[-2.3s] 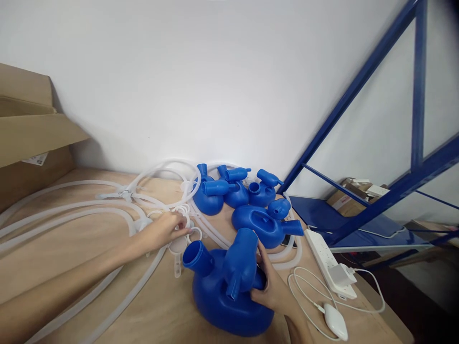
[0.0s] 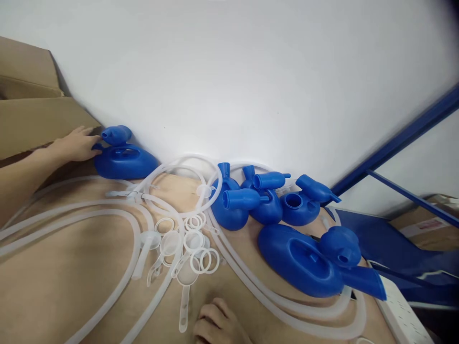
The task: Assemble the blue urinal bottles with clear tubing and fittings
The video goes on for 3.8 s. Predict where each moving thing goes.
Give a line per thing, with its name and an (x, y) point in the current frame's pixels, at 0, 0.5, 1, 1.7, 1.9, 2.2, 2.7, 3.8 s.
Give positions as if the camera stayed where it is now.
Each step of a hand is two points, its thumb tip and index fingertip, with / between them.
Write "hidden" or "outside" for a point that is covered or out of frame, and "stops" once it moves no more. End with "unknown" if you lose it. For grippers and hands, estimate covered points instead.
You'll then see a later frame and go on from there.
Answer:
clear tube with end fitting: (186, 164) (186, 164) (172, 168) (201, 138) (281, 143) (317, 234) (349, 254) (281, 234)
right hand: (195, 326)/(197, 337) (221, 300)/(218, 284) (196, 205)/(205, 194) (256, 145)/(269, 133) outside outside outside (372, 256)/(368, 242)

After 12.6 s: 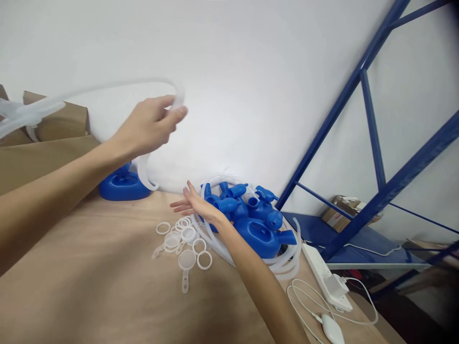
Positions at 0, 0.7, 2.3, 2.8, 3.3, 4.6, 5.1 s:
long clear tube: (154, 86) (213, 118) (222, 209) (228, 209) hidden (238, 256) (238, 256)
clear cap with strap: (187, 259) (187, 259) (187, 259) (187, 259) (187, 259) (173, 259) (170, 272)
left hand: (192, 108)/(187, 122) (167, 105)/(191, 112) (203, 187)/(200, 186) (217, 179)/(214, 179) unknown
right hand: (183, 187)/(186, 183) (187, 176)/(187, 174) (288, 246)/(294, 236) (229, 231)/(227, 236) (270, 169)/(270, 162) (174, 242)/(181, 223) (178, 232)/(179, 220)

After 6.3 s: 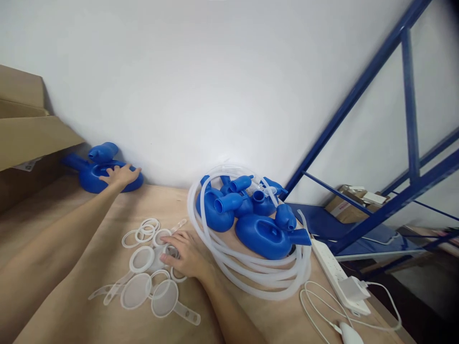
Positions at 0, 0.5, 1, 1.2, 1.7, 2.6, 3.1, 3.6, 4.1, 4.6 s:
blue urinal bottle: (108, 175) (99, 196) (58, 263) (63, 288) (59, 300) (58, 303) (59, 304) (64, 311) (62, 307) (65, 282)
white plastic ring: (178, 273) (178, 273) (178, 273) (178, 273) (178, 273) (178, 273) (187, 272) (194, 238) (191, 246) hidden
white plastic ring: hidden hidden (177, 243) (177, 245) (174, 246) (172, 254) hidden hidden hidden hidden
left hand: (143, 170)/(132, 166) (120, 182)/(111, 186) (55, 245)/(44, 257) (46, 239)/(32, 224) (80, 250)/(108, 212) (162, 234)/(163, 204) (153, 264)/(163, 229) (168, 265)/(174, 226) (159, 274)/(172, 229) (172, 287)/(181, 257)
right hand: (158, 259)/(158, 240) (162, 252)/(165, 242) (174, 245)/(172, 236) (178, 242)/(174, 232) (173, 242)/(172, 233) (92, 304)/(104, 252) (190, 282)/(177, 288) (193, 266)/(195, 246) (170, 296)/(176, 211) unknown

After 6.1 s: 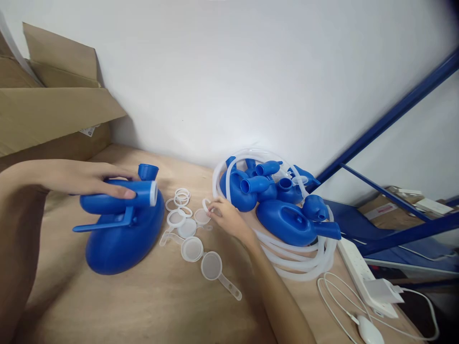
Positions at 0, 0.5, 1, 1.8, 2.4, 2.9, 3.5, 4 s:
blue urinal bottle: (125, 232) (133, 227) (142, 222) (147, 218) stops
white plastic ring: (153, 194) (154, 203) (154, 216) (181, 154) (179, 158) (178, 159) (174, 174) (176, 180)
white plastic ring: (207, 205) (209, 199) (195, 188) (198, 197) (192, 199) (192, 200) (192, 201) (198, 201)
right hand: (208, 213)/(207, 214) (204, 203)/(206, 190) (193, 188)/(186, 179) (181, 205)/(186, 192) (191, 190)/(176, 194) (188, 191)/(174, 197) (193, 185)/(192, 177) (191, 267)/(190, 264)

